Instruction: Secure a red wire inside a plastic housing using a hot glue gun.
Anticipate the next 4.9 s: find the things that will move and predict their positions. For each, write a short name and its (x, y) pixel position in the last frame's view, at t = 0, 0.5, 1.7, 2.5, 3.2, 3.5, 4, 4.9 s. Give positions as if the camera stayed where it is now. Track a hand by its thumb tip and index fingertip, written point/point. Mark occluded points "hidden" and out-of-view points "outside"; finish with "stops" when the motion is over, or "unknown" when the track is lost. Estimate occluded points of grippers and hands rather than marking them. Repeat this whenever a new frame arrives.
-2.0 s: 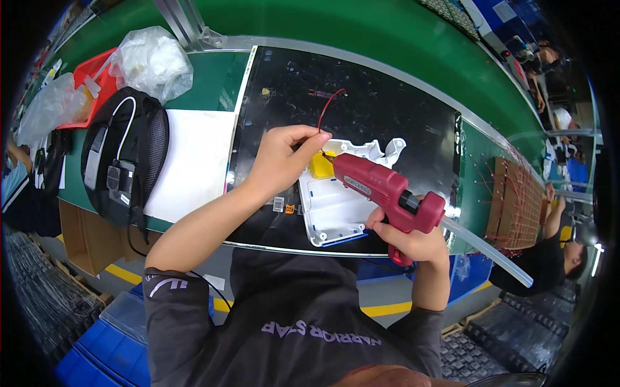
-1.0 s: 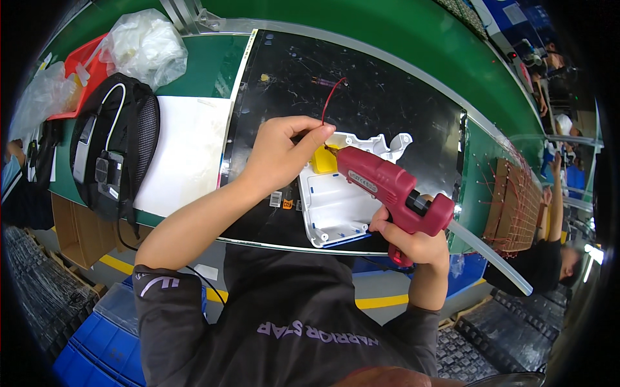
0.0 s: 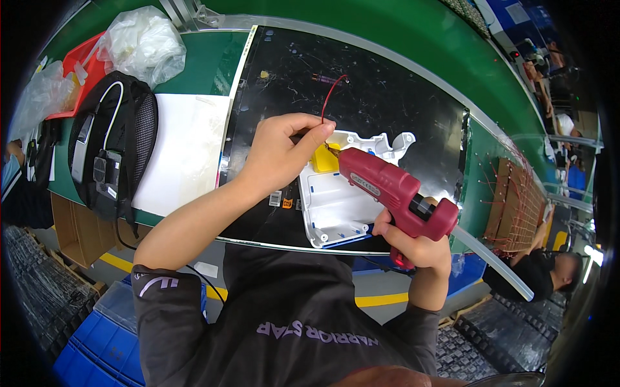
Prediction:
pink hot glue gun: (397, 193) (398, 191) (403, 193) (405, 197) (406, 202) (406, 202) (408, 201) (408, 206)
red wire with white connector: (325, 101) (324, 101) (331, 107) (332, 118) (331, 121) stops
left hand: (330, 130)/(327, 130) (329, 130)/(327, 130) (327, 134)/(324, 137) (317, 168)/(320, 161) (319, 172)/(323, 166) stops
right hand: (386, 230)/(384, 225) (387, 231)/(385, 225) (385, 229)/(388, 226) (387, 232)/(391, 227) (386, 240)/(396, 231) (386, 246)/(394, 240) (389, 243)/(398, 238) (387, 248)/(395, 241)

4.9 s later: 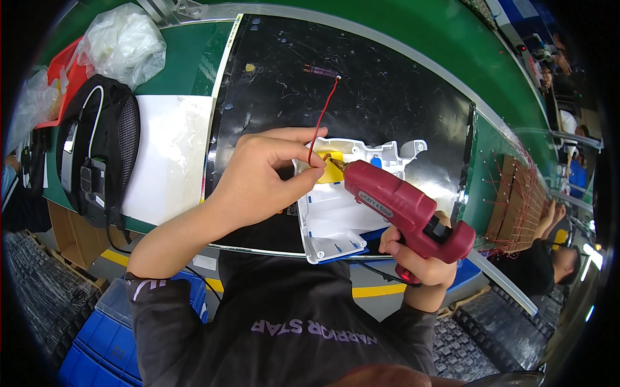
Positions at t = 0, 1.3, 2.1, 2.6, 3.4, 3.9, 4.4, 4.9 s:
pink hot glue gun: (409, 212) (407, 217) (400, 218) (400, 219) (415, 217) (429, 221) (427, 222) (423, 222)
white and blue plastic housing with yellow part: (345, 199) (345, 201) (343, 202) (342, 201) (345, 201) (351, 200) (360, 200) (359, 202)
red wire with white connector: (321, 118) (303, 116) (302, 114) (301, 113) (303, 115) (301, 118) (305, 121) (302, 116)
left hand: (311, 173)/(315, 168) (314, 154)/(320, 151) (314, 150)/(320, 147) (317, 150)/(321, 145) (315, 151)/(320, 146) (317, 154)/(321, 150) (318, 162)/(319, 161) (316, 159)/(322, 153)
right hand: (384, 256)/(393, 250) (380, 261)/(392, 254) (377, 260)/(387, 248) (376, 262)/(383, 250) (390, 262)/(404, 242) (413, 266)/(413, 236) (407, 267)/(415, 239) (403, 266)/(413, 235)

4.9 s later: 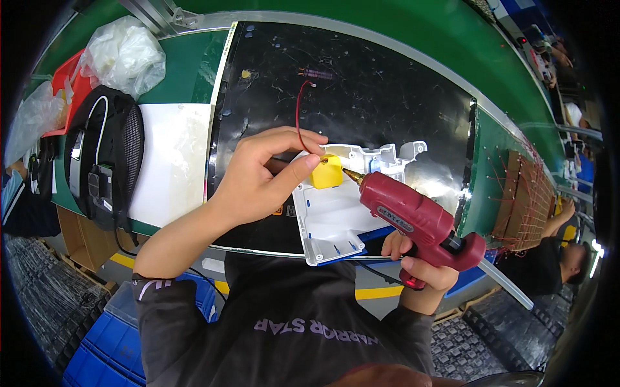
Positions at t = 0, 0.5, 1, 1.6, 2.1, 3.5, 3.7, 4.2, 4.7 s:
pink hot glue gun: (422, 222) (430, 223) (444, 225) (483, 187) (462, 160) (455, 157) (453, 136) (441, 127) (436, 127)
white and blue plastic housing with yellow part: (348, 201) (377, 225) (395, 257) (376, 149) outside hidden hidden hidden hidden
red wire with white connector: (297, 119) (304, 109) (295, 102) (284, 44) outside hidden hidden hidden hidden
left hand: (311, 160)/(318, 154) (312, 149)/(320, 131) (318, 130)/(324, 129) (301, 49)/(310, 53) outside (317, 185)/(326, 166) (321, 181)/(329, 169) (315, 166)/(322, 160) (307, 162)/(318, 148)
right hand: (403, 266)/(412, 234) (407, 268)/(414, 245) (423, 267)/(424, 247) (467, 217)/(462, 198) (450, 186)/(444, 175) (436, 181)/(433, 167) (435, 159)/(431, 146) (426, 147)/(421, 135) (422, 150)/(418, 138)

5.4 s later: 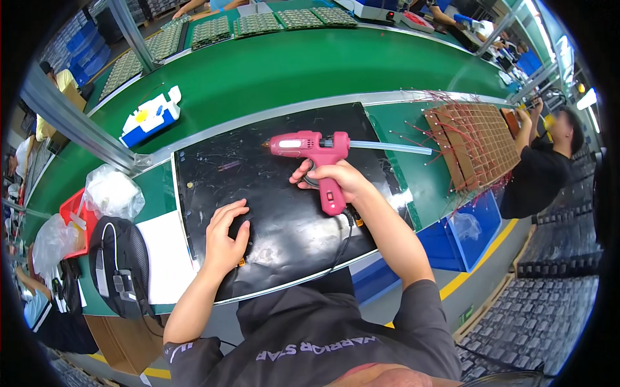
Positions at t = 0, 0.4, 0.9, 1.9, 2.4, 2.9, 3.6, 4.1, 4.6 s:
left hand: (246, 224)/(246, 211) (245, 225)/(245, 213) (245, 225)/(246, 215) (245, 226)/(247, 219) stops
right hand: (313, 174)/(305, 167) (307, 166)/(297, 166) (307, 174)/(302, 162) (306, 176)/(297, 168) (306, 178)/(299, 167) (305, 181)/(300, 171) (306, 187)/(298, 171) (307, 189)/(298, 173) (302, 186)/(297, 174)

